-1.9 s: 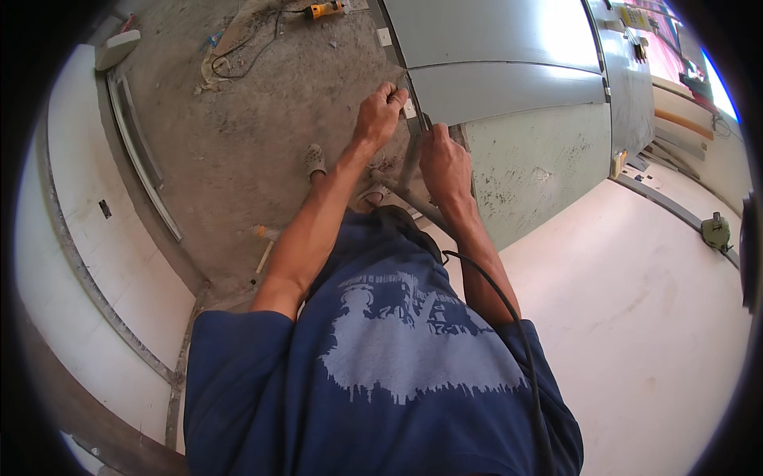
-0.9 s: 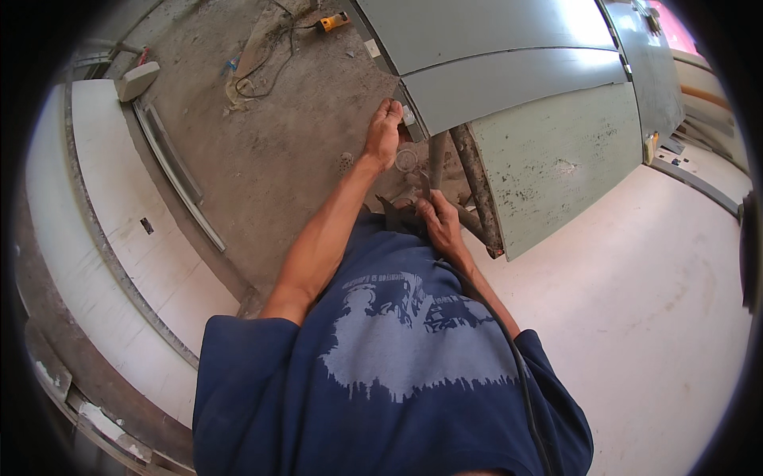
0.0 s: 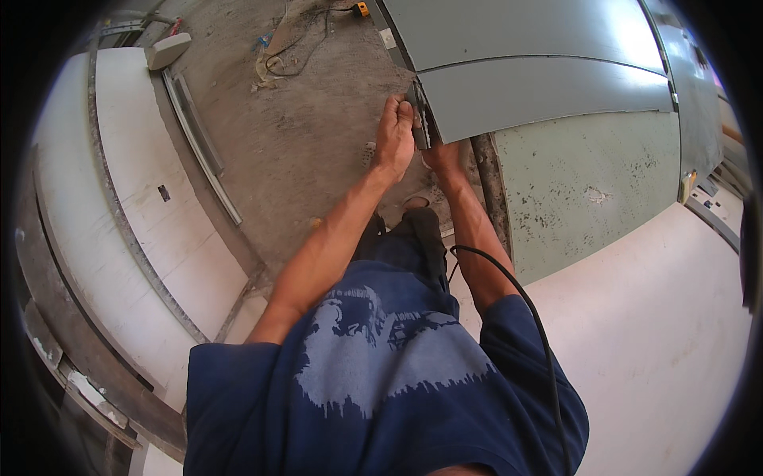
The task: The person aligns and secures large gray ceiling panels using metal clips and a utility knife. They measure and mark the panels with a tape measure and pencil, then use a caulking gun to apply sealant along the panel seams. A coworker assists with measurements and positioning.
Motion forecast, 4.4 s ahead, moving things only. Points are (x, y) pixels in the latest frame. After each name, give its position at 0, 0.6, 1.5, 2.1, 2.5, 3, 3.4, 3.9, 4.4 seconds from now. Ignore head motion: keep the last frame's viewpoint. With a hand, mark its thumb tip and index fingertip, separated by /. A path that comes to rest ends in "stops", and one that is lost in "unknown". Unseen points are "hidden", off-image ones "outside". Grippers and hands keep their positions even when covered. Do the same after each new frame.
left hand: (406, 101)/(417, 108) (401, 101)/(411, 118) (419, 13)/(402, 35) (422, 13)/(409, 32) (419, 10)/(411, 28) (415, 23)/(405, 35) (432, 109)/(416, 60) (425, 108)/(421, 58) (411, 103)/(416, 60)
right hand: (421, 117)/(419, 112) (415, 107)/(413, 110) (434, 119)/(429, 117) (436, 98)/(418, 106) (432, 119)/(434, 102) (426, 132)/(430, 116) (415, 115)/(410, 113) (411, 102)/(407, 101) (410, 94)/(407, 93)

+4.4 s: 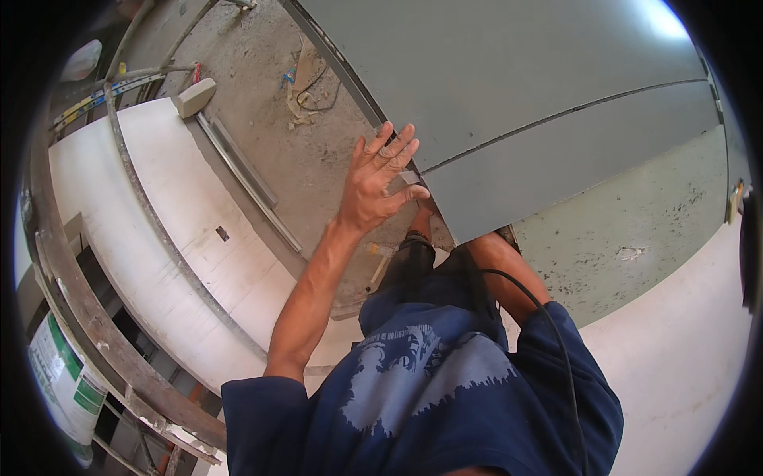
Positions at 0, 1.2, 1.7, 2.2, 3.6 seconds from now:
blue and black utility knife: hidden hidden hidden (449, 163) (379, 132)
left hand: (425, 193)/(421, 147) (429, 185)/(421, 122) (405, 162)/(387, 99) (353, 46)/(362, 65) (401, 125)/(412, 138)
right hand: (425, 175)/(423, 172) (425, 175)/(427, 166) (423, 170)/(427, 164) (426, 152)/(427, 155) (397, 152)/(405, 140)

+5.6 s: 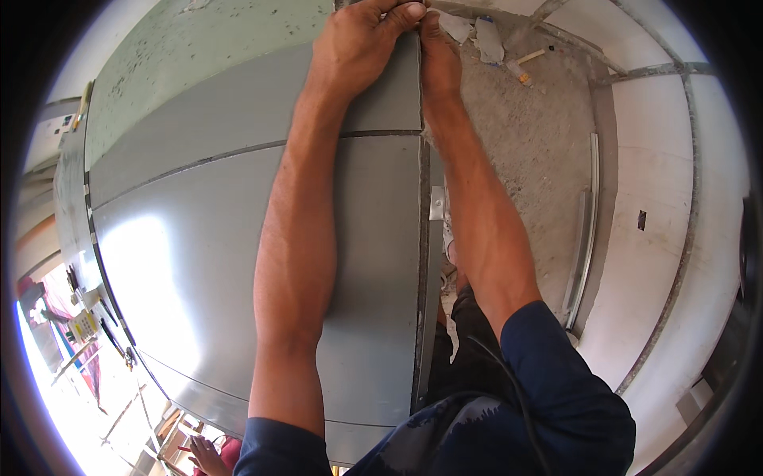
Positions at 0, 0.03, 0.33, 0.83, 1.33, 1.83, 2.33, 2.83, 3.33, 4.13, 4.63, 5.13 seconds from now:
left hand: (420, 3)/(412, 4) (421, 4)/(412, 6) outside outside (414, 1)/outside (408, 6)/(407, 0) outside/(411, 1) (411, 6)/(416, 8) (409, 14)/(413, 17) (413, 11)/(414, 15) (412, 14)/(410, 16) (420, 29)/(418, 31)
right hand: (430, 17)/(401, 18) (429, 18)/(402, 17) (428, 12)/(403, 11) (428, 7)/(406, 5) (428, 12)/(407, 4) (436, 9)/(403, 13) (436, 13)/(403, 19) (434, 20)/(404, 16) (435, 26)/(403, 20) (435, 26)/(402, 27) (433, 28)/(397, 36) (436, 45)/(399, 54)

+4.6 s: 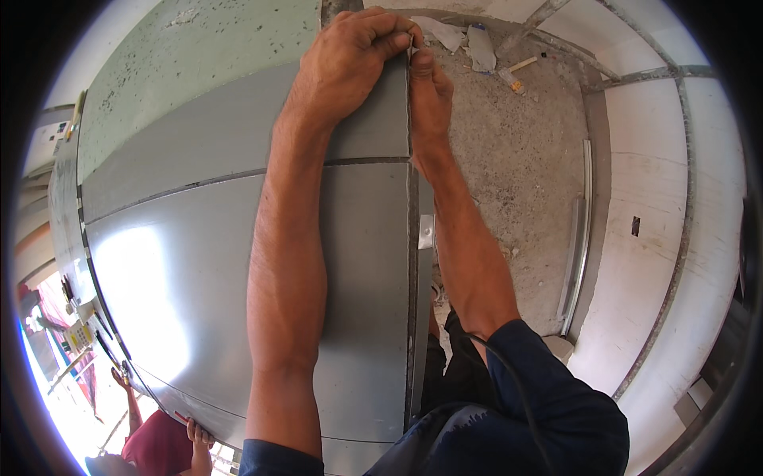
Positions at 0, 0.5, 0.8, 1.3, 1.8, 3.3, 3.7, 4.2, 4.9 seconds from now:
blue and black utility knife: hidden hidden hidden hidden hidden (522, 99) hidden hidden (245, 26)
left hand: (401, 37)/(399, 39) (409, 54)/(408, 56) (406, 53)/(409, 53) (401, 59)/(407, 61) (408, 73)/(408, 73) (328, 89)/(322, 52) (145, 203)/(273, 126) (128, 261)/(196, 206) (349, 467)/(341, 459)
right hand: (424, 52)/(386, 60) (427, 71)/(389, 79) (429, 62)/(390, 72) (425, 75)/(401, 89) (424, 86)/(402, 100) (567, 33)/(548, 46) outside/(182, 15) (53, 132)/(80, 150) (226, 13)/(228, 8)

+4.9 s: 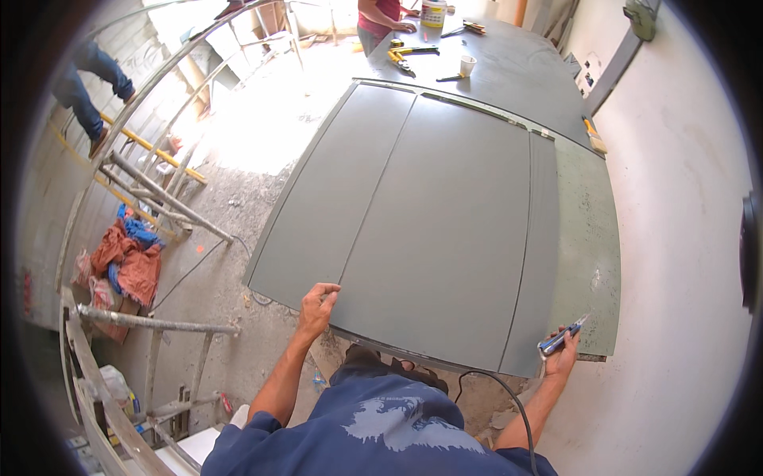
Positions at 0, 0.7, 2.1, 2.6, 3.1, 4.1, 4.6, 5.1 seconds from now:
blue and black utility knife: (560, 338) (453, 242) (297, 132) (413, 61) (457, 47) hidden hidden hidden
black and yellow utility knife: (449, 79) (449, 79) (449, 79) (449, 79) (449, 79) (308, 277) (237, 374) (273, 390)
left hand: (339, 293)/(341, 286) (372, 269)/(368, 245) (296, 150)/(305, 153) (411, 74)/(410, 77) (448, 79)/(443, 74) (287, 239)/(298, 245) (222, 374)/(232, 387) (261, 395)/(262, 404)
right hand: (570, 331)/(576, 323) (456, 238)/(470, 228) (268, 194)/(280, 194) (239, 268)/(232, 272) (296, 220)/(291, 224) (254, 251)/(278, 256) (215, 376)/(224, 367) (248, 403)/(250, 382)

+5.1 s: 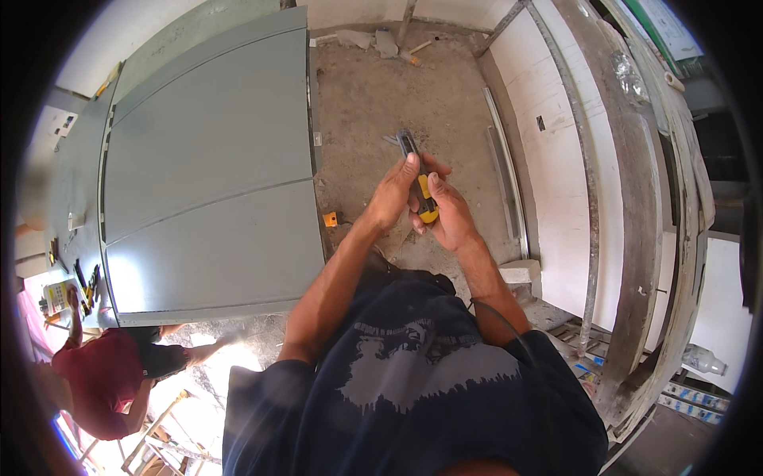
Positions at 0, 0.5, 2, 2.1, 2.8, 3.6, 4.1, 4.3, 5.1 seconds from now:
black and yellow utility knife: (418, 181) (377, 147) (348, 121) (347, 119) (324, 51) hidden hidden hidden hidden
left hand: (412, 154)/(436, 166) (359, 121)/(387, 127) (328, 96)/(343, 90) (328, 95)/(343, 90) (298, 6)/(301, 2) (305, 9)/(311, 8) (303, 13)/(310, 11) stops
right hand: (441, 172)/(415, 191) (382, 137)/(371, 147) (360, 108)/(365, 130) (357, 106)/(361, 128) (329, 18)/(319, 26) (314, 9)/(304, 12) (313, 11)/(305, 18) (314, 12)/(305, 18) (313, 18)/(306, 24)

